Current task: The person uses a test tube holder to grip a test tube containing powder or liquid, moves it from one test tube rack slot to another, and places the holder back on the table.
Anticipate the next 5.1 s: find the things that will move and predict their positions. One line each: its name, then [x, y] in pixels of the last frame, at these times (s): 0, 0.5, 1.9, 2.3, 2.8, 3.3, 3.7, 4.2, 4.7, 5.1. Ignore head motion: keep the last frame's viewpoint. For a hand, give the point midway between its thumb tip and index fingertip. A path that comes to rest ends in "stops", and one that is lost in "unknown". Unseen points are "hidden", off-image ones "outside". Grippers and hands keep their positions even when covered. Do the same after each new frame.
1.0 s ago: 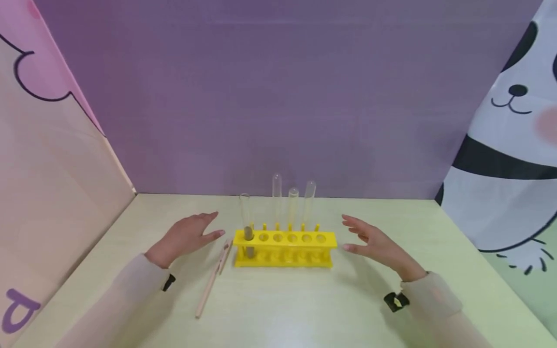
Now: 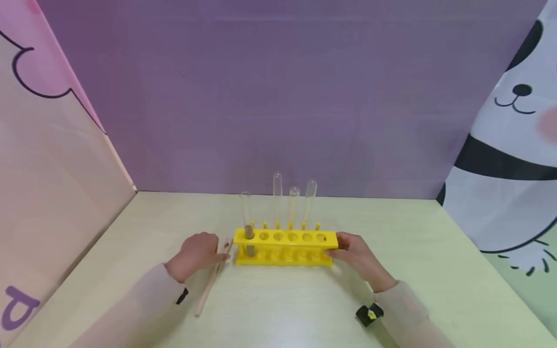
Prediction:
wooden test tube holder: [216, 271] [216, 271] [200, 213] [201, 197] [207, 191] [211, 193] [214, 194] stops
left hand: [222, 259] [224, 268] [201, 219] [199, 206] [205, 201] [209, 204] [211, 205] stops

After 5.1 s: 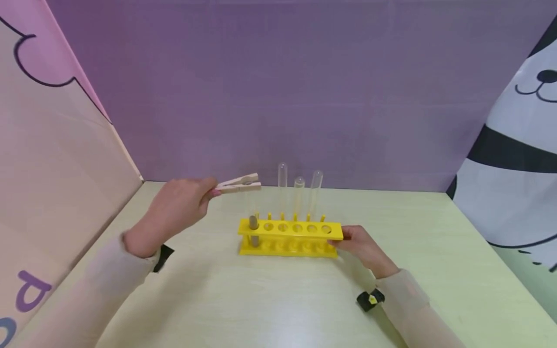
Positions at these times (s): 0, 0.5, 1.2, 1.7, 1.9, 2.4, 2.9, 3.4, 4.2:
wooden test tube holder: [220, 188] [220, 188] [222, 191] [225, 201] [226, 203] [227, 210] [228, 212] [229, 217] [231, 225]
left hand: [216, 198] [217, 198] [220, 202] [223, 209] [224, 212] [226, 219] [228, 222] [228, 225] [231, 232]

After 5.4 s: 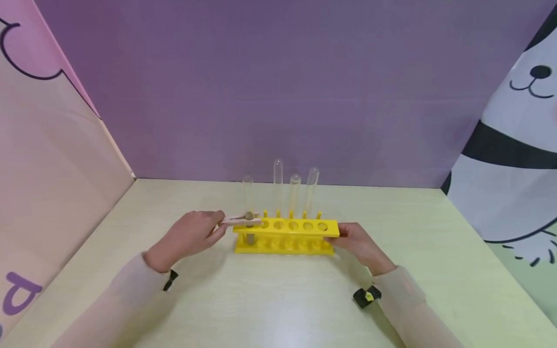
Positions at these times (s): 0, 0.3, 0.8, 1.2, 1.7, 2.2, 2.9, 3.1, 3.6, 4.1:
wooden test tube holder: [226, 221] [227, 220] [225, 215] [224, 214] [223, 210] [221, 205] [221, 200] [221, 200] [221, 197] [227, 197]
glass test tube with gray powder: [249, 210] [250, 209] [249, 205] [248, 203] [248, 199] [247, 192] [245, 188] [245, 187] [247, 184] [252, 184]
left hand: [225, 229] [225, 227] [225, 224] [224, 222] [224, 218] [221, 212] [221, 207] [221, 206] [222, 204] [227, 203]

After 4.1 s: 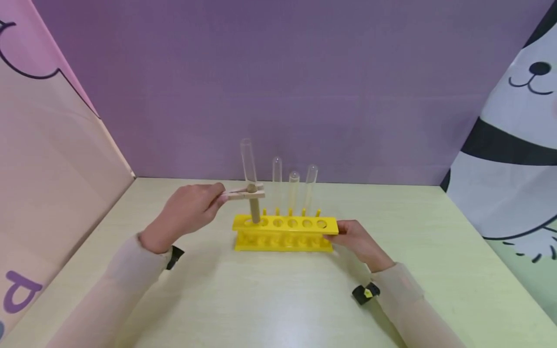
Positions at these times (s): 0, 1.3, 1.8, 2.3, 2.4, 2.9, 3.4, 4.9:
wooden test tube holder: [226, 195] [238, 204] [239, 209] [239, 214] stops
glass test tube with gray powder: [252, 182] [263, 191] [263, 199] [263, 203] [263, 203] [263, 208] stops
left hand: [227, 201] [238, 210] [239, 216] [238, 220] stops

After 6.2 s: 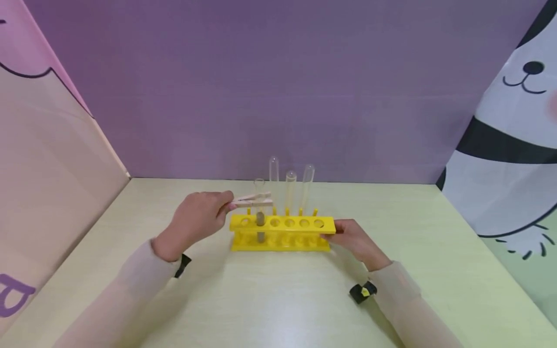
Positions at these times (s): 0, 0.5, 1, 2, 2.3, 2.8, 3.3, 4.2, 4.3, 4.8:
wooden test tube holder: [236, 202] [235, 198] [234, 194] [232, 187] [232, 186] [229, 180] [217, 186] [197, 198] [198, 201] [203, 218]
left hand: [231, 210] [230, 207] [231, 203] [229, 197] [228, 195] [226, 191] [214, 194] [199, 199] [199, 202] [207, 219]

